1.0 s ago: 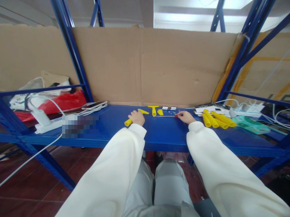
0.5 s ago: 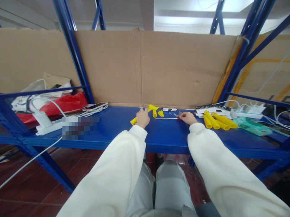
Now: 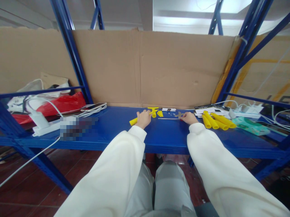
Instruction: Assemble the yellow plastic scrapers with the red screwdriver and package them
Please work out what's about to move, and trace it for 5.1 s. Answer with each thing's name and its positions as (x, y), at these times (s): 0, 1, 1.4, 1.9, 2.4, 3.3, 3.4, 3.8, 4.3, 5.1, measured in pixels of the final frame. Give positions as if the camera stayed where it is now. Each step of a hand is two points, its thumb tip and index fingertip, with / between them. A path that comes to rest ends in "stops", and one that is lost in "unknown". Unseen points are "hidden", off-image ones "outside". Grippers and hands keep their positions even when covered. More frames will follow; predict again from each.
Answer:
metal scraper blade: (180, 115) (180, 115) (180, 115) (179, 113) (182, 111) (159, 113) (159, 113) (159, 114) (161, 115) (162, 117)
left hand: (151, 114)/(150, 114) (151, 115)/(152, 112) (152, 116)/(154, 112) (153, 116)/(155, 112) (153, 116)/(154, 113) (152, 118)/(154, 114) (152, 118)/(154, 114) (153, 119)/(154, 115) (153, 120)/(155, 116) (154, 120)/(162, 118)
right hand: (180, 118)/(181, 119) (184, 114)/(182, 114) (178, 117)/(181, 116) (177, 117)/(181, 115) (180, 112)/(182, 112) (158, 115)/(160, 112) (158, 116)/(160, 114) (157, 117)/(163, 117) (155, 119)/(164, 120) (158, 120)/(165, 120)

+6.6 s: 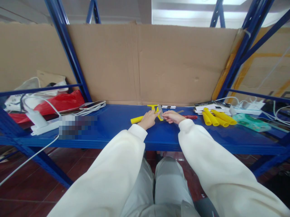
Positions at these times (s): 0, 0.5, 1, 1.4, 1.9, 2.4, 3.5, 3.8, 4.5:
metal scraper blade: (160, 112) (161, 112) (162, 112) (162, 112) (162, 111) (162, 111) (162, 113) (165, 116) (167, 119)
left hand: (152, 118)/(160, 111) (152, 119)/(161, 111) (153, 118)/(161, 113) (152, 118)/(161, 113) (153, 117)/(162, 111) (153, 117)/(162, 112) (153, 118)/(162, 114) (156, 119)/(164, 116) (161, 119)/(166, 116)

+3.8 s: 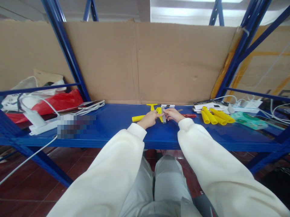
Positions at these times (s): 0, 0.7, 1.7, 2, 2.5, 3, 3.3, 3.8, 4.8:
metal scraper blade: (164, 115) (166, 118) (158, 114) (159, 115) (159, 115) (160, 115) (160, 115) (160, 115) hidden
yellow plastic clamp plate: (159, 110) (159, 110) (159, 110) (159, 109) (160, 108) (165, 105) (167, 105) (165, 108) (159, 114)
left hand: (155, 117)/(163, 114) (160, 118)/(165, 115) (152, 117)/(156, 113) (153, 117)/(156, 114) (154, 117)/(157, 114) (154, 117)/(158, 113) (155, 117)/(158, 113) (154, 117)/(158, 110) (155, 118)/(156, 107)
right hand: (161, 110)/(163, 113) (160, 110)/(165, 113) (160, 110)/(161, 112) (159, 111)/(161, 110) (162, 110)/(163, 110) (169, 104)/(168, 105) (173, 101)/(172, 103) unknown

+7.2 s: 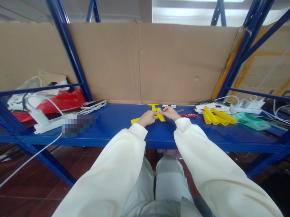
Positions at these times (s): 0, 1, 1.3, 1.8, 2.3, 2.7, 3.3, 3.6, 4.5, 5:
small silver screw: hidden hidden hidden hidden hidden hidden hidden hidden (168, 111) (162, 109)
right hand: (159, 112)/(163, 111) (158, 115)/(162, 115) (158, 114)/(161, 116) (173, 113)/(171, 111) (177, 113)/(175, 112) (173, 111)/(169, 110) (169, 111)/(167, 111) (169, 113)/(168, 113) (169, 112)/(167, 114) (162, 110)/(162, 111)

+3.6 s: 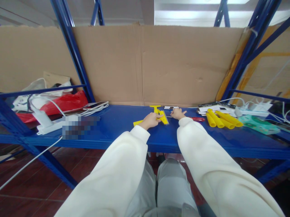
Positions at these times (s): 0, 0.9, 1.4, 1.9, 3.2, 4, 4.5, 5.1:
small silver screw: hidden (171, 113) (165, 111) (163, 113) (164, 109) hidden hidden hidden
left hand: (160, 120)/(162, 116) (160, 120)/(162, 116) (160, 120)/(163, 116) (160, 121)/(163, 117) (160, 118)/(163, 115) (157, 118)/(159, 111) (156, 119)/(158, 115) (157, 118)/(160, 115)
right hand: (171, 115)/(170, 115) (171, 114)/(170, 116) (164, 111)/(164, 113) (162, 113)/(164, 114) (165, 110)/(166, 108) (159, 115)/(162, 115) (159, 116)/(161, 116) (165, 109)/(166, 112)

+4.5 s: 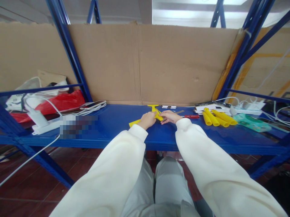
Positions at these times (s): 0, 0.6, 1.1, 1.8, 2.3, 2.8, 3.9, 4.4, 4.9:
yellow plastic scraper body: (143, 120) (143, 119) (143, 119) (143, 119) (143, 119) (143, 119) (143, 119) (148, 109) (151, 120)
yellow plastic clamp plate: (159, 115) (158, 113) (159, 113) (158, 113) (158, 113) (158, 113) (158, 113) (153, 100) (155, 108)
small silver screw: hidden hidden hidden hidden hidden hidden (172, 114) (168, 107) (162, 107)
left hand: (154, 118)/(156, 114) (155, 117)/(158, 114) (155, 118)/(158, 114) (156, 118)/(158, 114) (156, 118)/(158, 114) (156, 118)/(158, 114) (157, 118)/(159, 114) (154, 104)/(155, 104) (157, 113)/(157, 112)
right hand: (157, 115)/(158, 115) (162, 109)/(164, 111) (176, 113)/(172, 110) (171, 113)/(169, 113) (173, 115)/(171, 115) (173, 116)/(173, 116) (174, 115)/(171, 116) (166, 108)/(167, 109) (160, 109)/(163, 108)

